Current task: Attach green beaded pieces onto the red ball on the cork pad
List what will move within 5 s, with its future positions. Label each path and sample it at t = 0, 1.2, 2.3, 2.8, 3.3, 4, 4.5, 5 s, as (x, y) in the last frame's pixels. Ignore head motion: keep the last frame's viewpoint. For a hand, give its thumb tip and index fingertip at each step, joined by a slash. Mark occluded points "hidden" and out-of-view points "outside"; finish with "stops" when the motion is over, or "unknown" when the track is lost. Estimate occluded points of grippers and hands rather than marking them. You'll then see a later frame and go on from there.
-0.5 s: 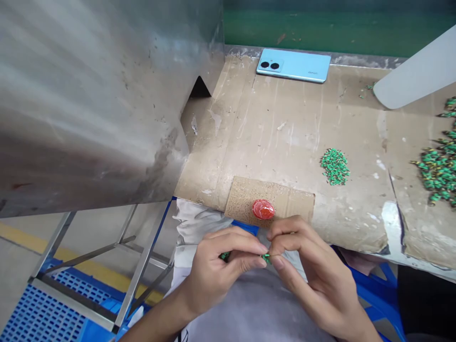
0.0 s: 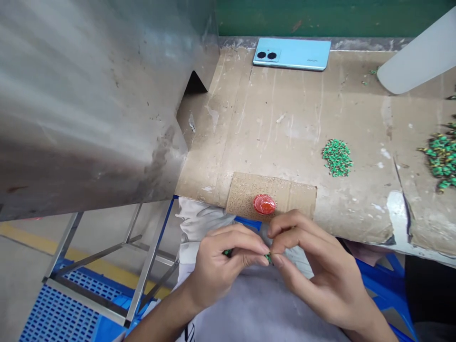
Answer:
left hand: (276, 258)/(273, 259) (285, 267)/(277, 256) (255, 252)/(261, 258) (256, 257)/(262, 262) unknown
right hand: (273, 252)/(273, 261) (282, 259)/(276, 263) (280, 260)/(266, 267) (282, 262)/(269, 267) (405, 186)/(407, 188) (349, 171)/(344, 175) (362, 175)/(358, 176) (361, 173)/(355, 174)

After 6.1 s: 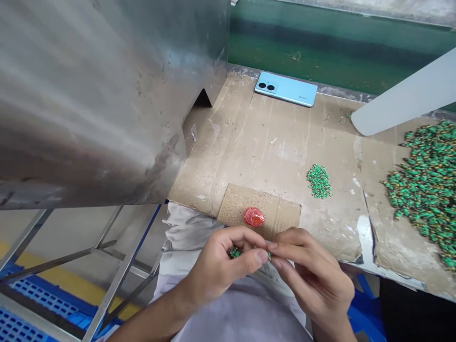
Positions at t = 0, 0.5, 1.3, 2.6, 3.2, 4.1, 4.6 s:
green and gold beaded piece: hidden hidden hidden (217, 223) (222, 224) (249, 250) (252, 243)
green and gold beaded piece: (235, 252) (233, 252) (229, 254) hidden hidden (221, 247) (219, 246)
tiny green bead pin: hidden (269, 255) (264, 253) (276, 222) (266, 231) (260, 249) (255, 246)
left hand: (271, 252)/(271, 256) (266, 254)/(272, 259) (262, 256)/(263, 261) (221, 224)/(225, 214) (227, 225)/(230, 219) (253, 250)/(254, 242) (251, 241)/(252, 238)
right hand: (271, 257)/(266, 249) (267, 259)/(265, 262) (266, 259)/(265, 265) (279, 229)/(277, 233) (270, 232)/(268, 236) (260, 252)/(261, 257) (257, 250)/(255, 256)

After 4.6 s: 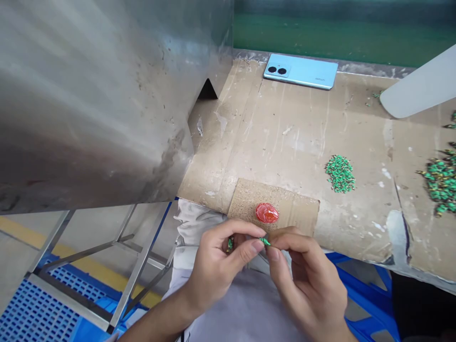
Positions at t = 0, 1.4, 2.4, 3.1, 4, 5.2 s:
green and gold beaded piece: (265, 242) (276, 269) (278, 273) (277, 263) (276, 263) hidden
green and gold beaded piece: (230, 244) hidden hidden (240, 260) hidden (237, 241)
left hand: (265, 239)/(266, 237) (276, 263)/(280, 267) (283, 267)/(281, 273) (286, 273)/(284, 254) (265, 260)/(279, 264) (250, 246)/(247, 236)
right hand: (271, 249)/(270, 256) (277, 263)/(284, 282) (278, 265)/(279, 281) (287, 271)/(281, 272) (285, 267)/(280, 270) (364, 190)/(359, 190)

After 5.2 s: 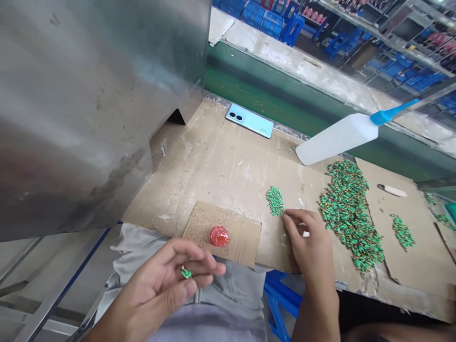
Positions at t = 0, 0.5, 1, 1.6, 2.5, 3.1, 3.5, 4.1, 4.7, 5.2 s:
green and gold beaded piece: (186, 273) hidden hidden hidden hidden (169, 246) (178, 245) (183, 242) (181, 240) (198, 261)
tiny green bead pin: hidden hidden hidden hidden (231, 244) (225, 241) (241, 245) (230, 249) (229, 248) (246, 265)
left hand: (198, 276)/(197, 266) (207, 272)/(215, 285) (225, 284)/(233, 299) (219, 292)/(224, 308) (199, 271)/(212, 284) (172, 247)/(180, 244) (182, 248)/(185, 239) (187, 243)/(190, 236) (181, 240)/(185, 235) (199, 262)/(203, 257)
right hand: (290, 216)/(288, 216) (286, 222)/(284, 225) (238, 283)/(228, 288) (234, 289)/(224, 295) (236, 249)/(232, 253) (229, 244)/(227, 247) (243, 248)/(242, 255) (236, 251)/(233, 256) (234, 249)/(233, 255) (245, 267)/(244, 275)

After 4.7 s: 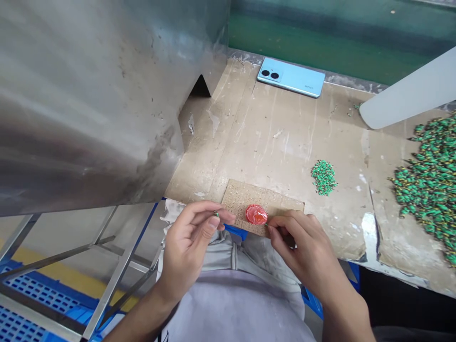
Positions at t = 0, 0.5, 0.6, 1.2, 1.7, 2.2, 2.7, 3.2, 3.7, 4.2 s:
green and gold beaded piece: (217, 215) (238, 235) (246, 242) (253, 248) (261, 250) (261, 258) (265, 266) (268, 269) stops
tiny green bead pin: (266, 225) (289, 244) (278, 250) (268, 247) (271, 238) (264, 253) hidden hidden hidden hidden
left hand: (218, 215)/(222, 211) (239, 236)/(243, 233) (249, 246)/(252, 238) (254, 250)/(259, 245) (267, 256)/(262, 247) (268, 260)/(264, 251) (268, 265)/(271, 266) (272, 270)/(270, 270) (271, 267)/(266, 273) (264, 266)/(270, 276)
right hand: (271, 226)/(270, 232) (288, 245)/(288, 253) (281, 252)/(279, 263) (269, 250)/(269, 256) (267, 239)/(264, 256) (269, 258)/(267, 265) (270, 262)/(264, 269) (271, 264)/(267, 276) (270, 265)/(265, 281) (269, 279)/(264, 276)

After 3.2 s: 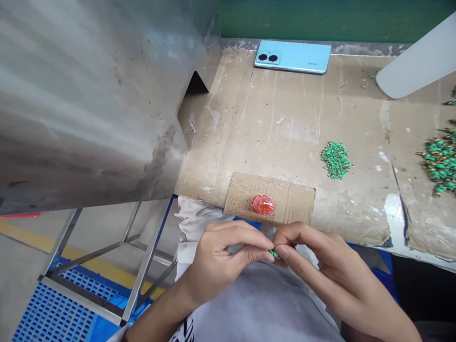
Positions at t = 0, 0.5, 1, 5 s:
left hand: (279, 255)/(276, 254) (277, 251)/(273, 258) (270, 251)/(275, 260) unknown
right hand: (278, 249)/(274, 260) (277, 250)/(272, 265) (277, 264)/(271, 261) (370, 183)/(373, 181)

